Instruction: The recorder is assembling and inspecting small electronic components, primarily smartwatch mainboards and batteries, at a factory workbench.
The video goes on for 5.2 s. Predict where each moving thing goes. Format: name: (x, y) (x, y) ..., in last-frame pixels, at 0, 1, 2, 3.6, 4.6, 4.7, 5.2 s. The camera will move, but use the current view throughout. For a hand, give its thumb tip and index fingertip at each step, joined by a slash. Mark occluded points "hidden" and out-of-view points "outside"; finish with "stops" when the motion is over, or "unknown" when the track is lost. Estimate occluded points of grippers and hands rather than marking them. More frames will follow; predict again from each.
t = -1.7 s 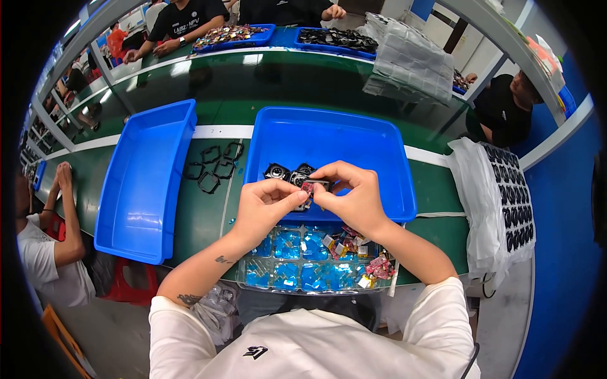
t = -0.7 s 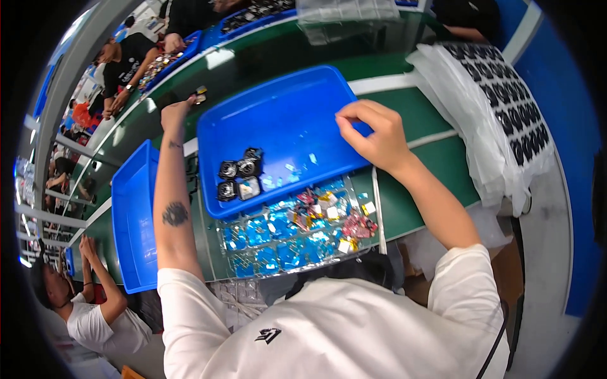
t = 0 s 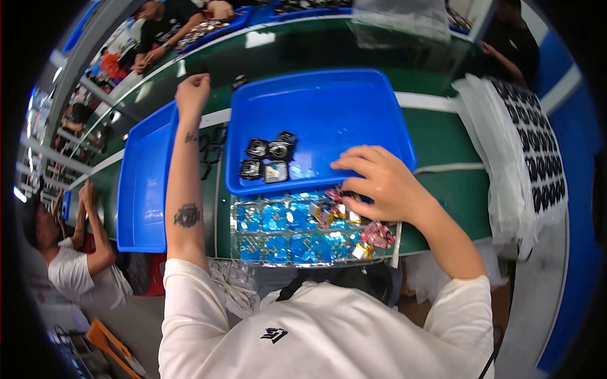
red mainboard with battery: hidden hidden hidden (332, 195) (312, 193) (308, 191) (314, 215)
left hand: (211, 77)/(210, 76) (320, 63)/(308, 48) (326, 73)/(318, 59) (325, 198)/(320, 186) (328, 200)/(329, 197) (326, 196)/(328, 195) (325, 226)/(326, 222)
right hand: (353, 199)/(355, 190) (352, 205)/(354, 194) (348, 204)/(349, 195) (344, 192)/(345, 186) (345, 197)/(343, 194) (345, 192)/(342, 188) (342, 202)/(345, 199)

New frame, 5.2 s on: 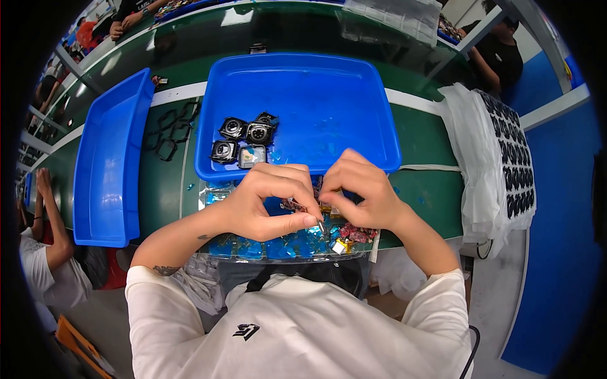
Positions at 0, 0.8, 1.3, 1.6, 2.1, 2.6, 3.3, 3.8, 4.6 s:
black smartwatch case: (259, 133) (293, 126) (316, 169) (313, 178) (312, 177) (322, 166) (318, 165) (322, 42) (313, 52)
red mainboard with battery: (302, 208) (299, 225) (278, 173) (279, 174) (280, 177) (306, 167) (306, 166) (326, 46) (321, 53)
left hand: (313, 221)/(315, 217) (314, 244)/(314, 241) (302, 176)/(297, 178) (301, 174)/(296, 177) (299, 177)/(293, 181) (303, 172)/(301, 171) (306, 169)/(295, 161) (322, 38)/(305, 44) (304, 108)/(305, 106)
right hand: (327, 195)/(331, 191) (292, 142)/(309, 134) (310, 184)/(302, 154) (306, 193)/(296, 162) (311, 179)/(296, 153) (321, 164)/(312, 148) (316, 171)/(313, 153) (338, 152)/(340, 133) (312, 193)/(308, 187)

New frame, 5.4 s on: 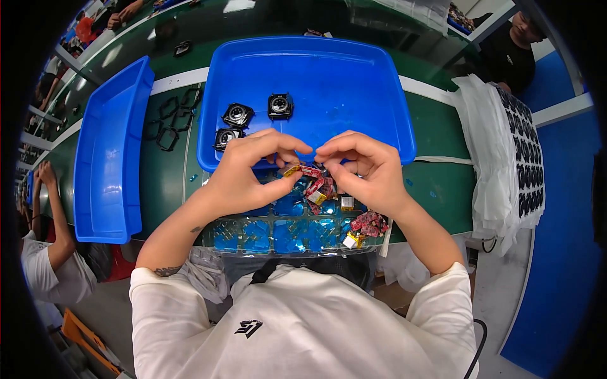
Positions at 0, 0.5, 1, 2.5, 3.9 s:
red mainboard with battery: (305, 171) (304, 167) (307, 169) (296, 166) (276, 169)
left hand: (294, 178)/(305, 153) (292, 170)/(295, 151) (294, 172)/(291, 166) (292, 173)/(291, 154) (296, 176)/(292, 170)
right hand: (329, 165)/(322, 147) (319, 179)/(323, 172) (323, 174)/(325, 167) (327, 171)/(320, 153) (319, 182)/(316, 175)

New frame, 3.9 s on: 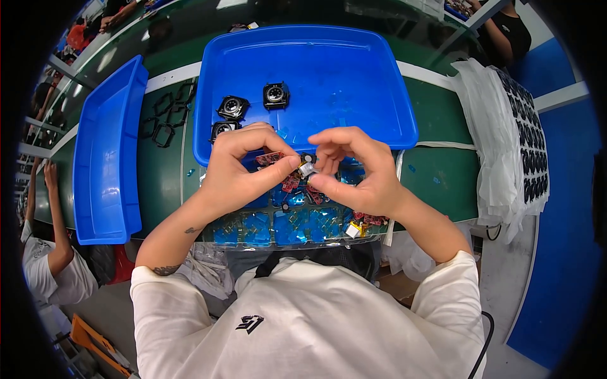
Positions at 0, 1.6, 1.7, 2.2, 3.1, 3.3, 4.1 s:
black smartwatch case: hidden (256, 137) (256, 137) (257, 132) (288, 141) (280, 142) (294, 137)
red mainboard with battery: (273, 159) (239, 113) (235, 113) (232, 106) (263, 143) (256, 147) (257, 151)
left hand: (294, 165)/(289, 159) (243, 105)/(249, 106) (237, 99)/(243, 101) (230, 86)/(236, 90) (277, 139)/(275, 138) (276, 140)/(271, 139) (281, 140)/(280, 142)
right hand: (319, 171)/(314, 163) (319, 178)/(311, 173) (317, 178)/(307, 171) (263, 126)/(261, 110) (300, 123)/(298, 115) (322, 107)/(324, 105) (298, 139)/(288, 119)

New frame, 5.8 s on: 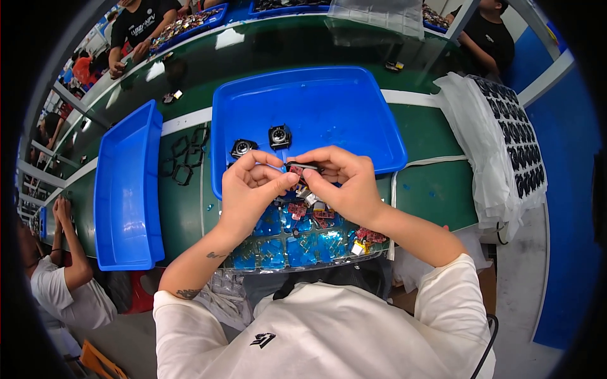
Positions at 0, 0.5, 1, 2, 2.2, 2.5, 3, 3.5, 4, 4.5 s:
black smartwatch case: (303, 170) (306, 165) (261, 59) (232, 74) stops
red mainboard with battery: (298, 174) (305, 177) (263, 65) (231, 76) stops
red mainboard with battery: hidden hidden hidden (317, 204) (313, 190) (311, 197) (321, 195) (314, 194) (290, 204) (322, 284)
left hand: (291, 176)/(285, 165) (296, 173)/(295, 167) (258, 54)/(253, 62) (289, 181)/(299, 176) (285, 195)/(303, 187) (303, 201)/(305, 192) (308, 209)/(309, 199) (308, 207)/(302, 202) (309, 211)/(306, 207) (318, 282)/(314, 281)
right hand: (305, 173)/(300, 158) (307, 169)/(302, 154) (330, 180)/(324, 172) (325, 207)/(324, 199) (331, 197)/(337, 192) (331, 201)/(333, 188) (328, 198)/(331, 188) (328, 195)/(327, 190) (328, 204)/(328, 194) (324, 275)/(326, 277)

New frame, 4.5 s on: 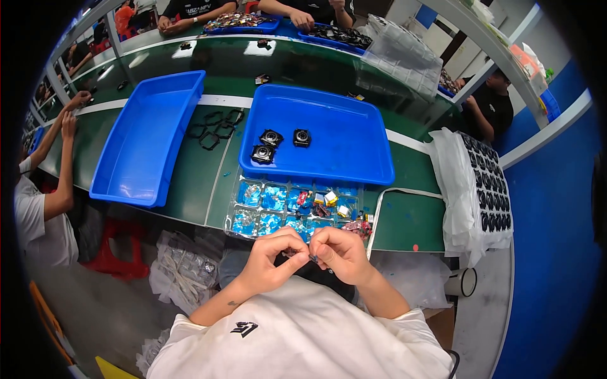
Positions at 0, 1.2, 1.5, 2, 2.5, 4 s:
black smartwatch case: (271, 138) (324, 177) (328, 207) (323, 217) (320, 213) (401, 112)
red mainboard with battery: (311, 257) (262, 203) (293, 214) (300, 214) (293, 213) (399, 113)
left hand: (307, 255)/(304, 255) (280, 202)/(279, 206) (312, 215)/(308, 215) (316, 214)/(314, 212) (311, 211)/(307, 210) (269, 282)/(270, 277)
right hand: (318, 244)/(316, 251) (318, 176)/(312, 160) (328, 209)/(327, 188) (324, 224)/(318, 204) (322, 212)/(314, 198) (404, 105)/(403, 106)

